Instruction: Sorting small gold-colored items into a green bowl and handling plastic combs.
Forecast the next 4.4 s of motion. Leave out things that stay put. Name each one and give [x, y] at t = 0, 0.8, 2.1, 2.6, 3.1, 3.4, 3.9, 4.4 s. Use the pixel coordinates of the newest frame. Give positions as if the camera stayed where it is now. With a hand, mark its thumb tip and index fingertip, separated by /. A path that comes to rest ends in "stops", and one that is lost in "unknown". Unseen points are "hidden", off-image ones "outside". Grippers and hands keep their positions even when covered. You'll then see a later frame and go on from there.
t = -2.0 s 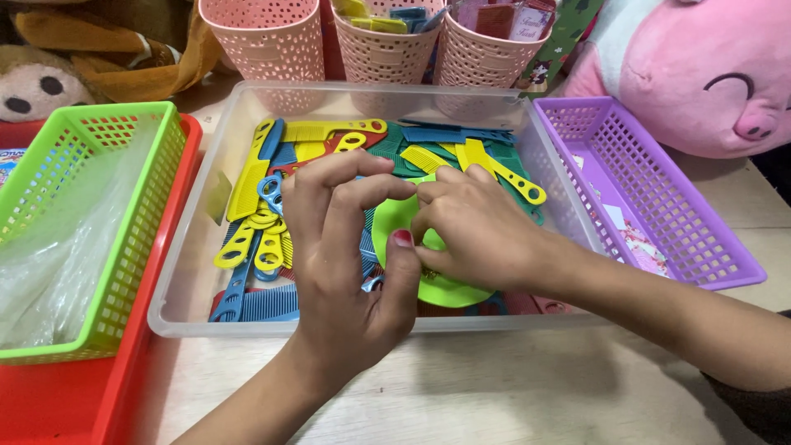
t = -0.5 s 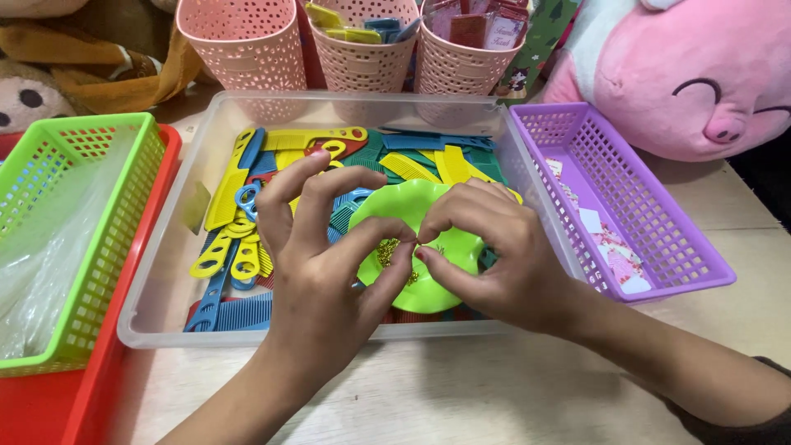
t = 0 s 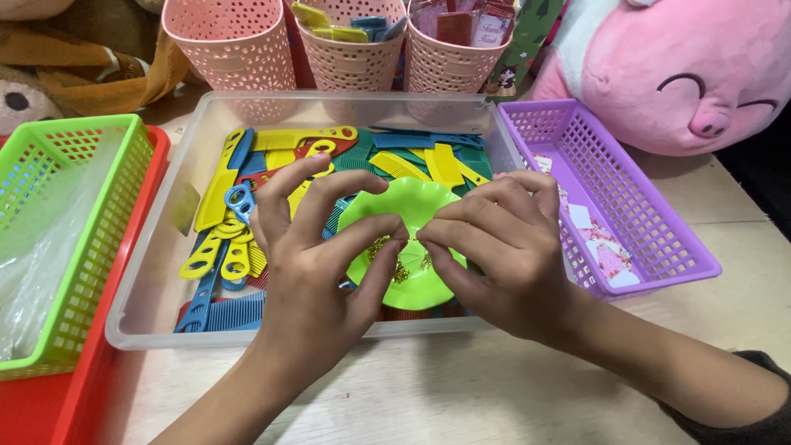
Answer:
blue plastic comb: hidden hidden hidden hidden hidden hidden [230, 134] [434, 151]
green scalloped plastic bowl: [409, 242] [409, 242] [409, 242] [409, 242] [405, 227] [408, 223] [411, 245] [411, 245]
left hand: [399, 232]/[401, 233] [412, 241]/[403, 246] [285, 202]/[316, 173] [227, 160]/[249, 173] [158, 185]/[76, 74] [102, 171]/[19, 74] [96, 193]/[71, 94] [359, 197]/[352, 127]
right hand: [424, 231]/[425, 239] [423, 243]/[427, 249] [454, 212]/[449, 195] [352, 254]/[349, 231] [264, 176]/[260, 152] [237, 187]/[256, 186] [252, 157]/[251, 158] [466, 152]/[524, 72]

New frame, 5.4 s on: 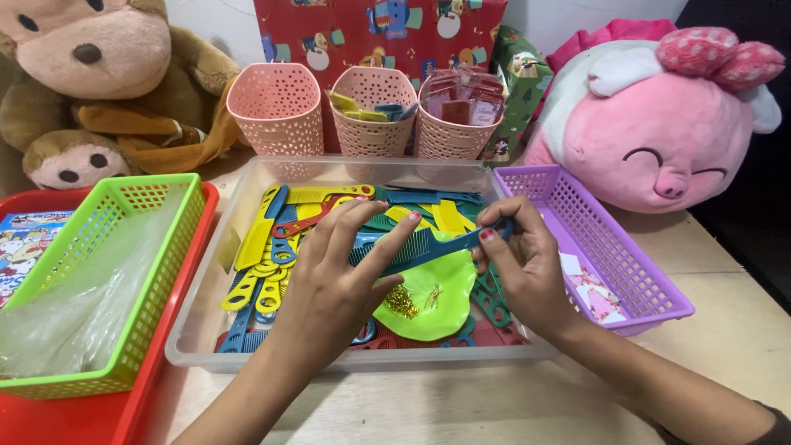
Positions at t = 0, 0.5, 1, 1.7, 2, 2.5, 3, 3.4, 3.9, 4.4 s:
left hand: [401, 273]/[413, 219] [401, 288]/[422, 240] [389, 284]/[415, 234] [387, 272]/[413, 235] [391, 272]/[412, 236] [391, 275]/[412, 235] [389, 277]/[410, 237] [383, 273]/[402, 232] [385, 271]/[403, 233] [391, 269]/[400, 232]
right hand: [483, 233]/[484, 224] [449, 265]/[443, 245] [440, 268]/[439, 252] [439, 264]/[440, 249] stops

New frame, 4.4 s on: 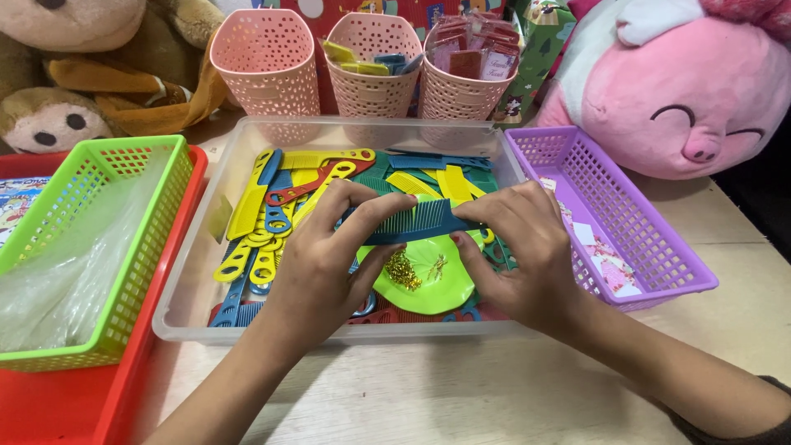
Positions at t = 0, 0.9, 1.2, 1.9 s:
left hand: [399, 239]/[408, 198] [395, 231]/[397, 197] [396, 229]/[394, 198] [396, 230]/[389, 192]

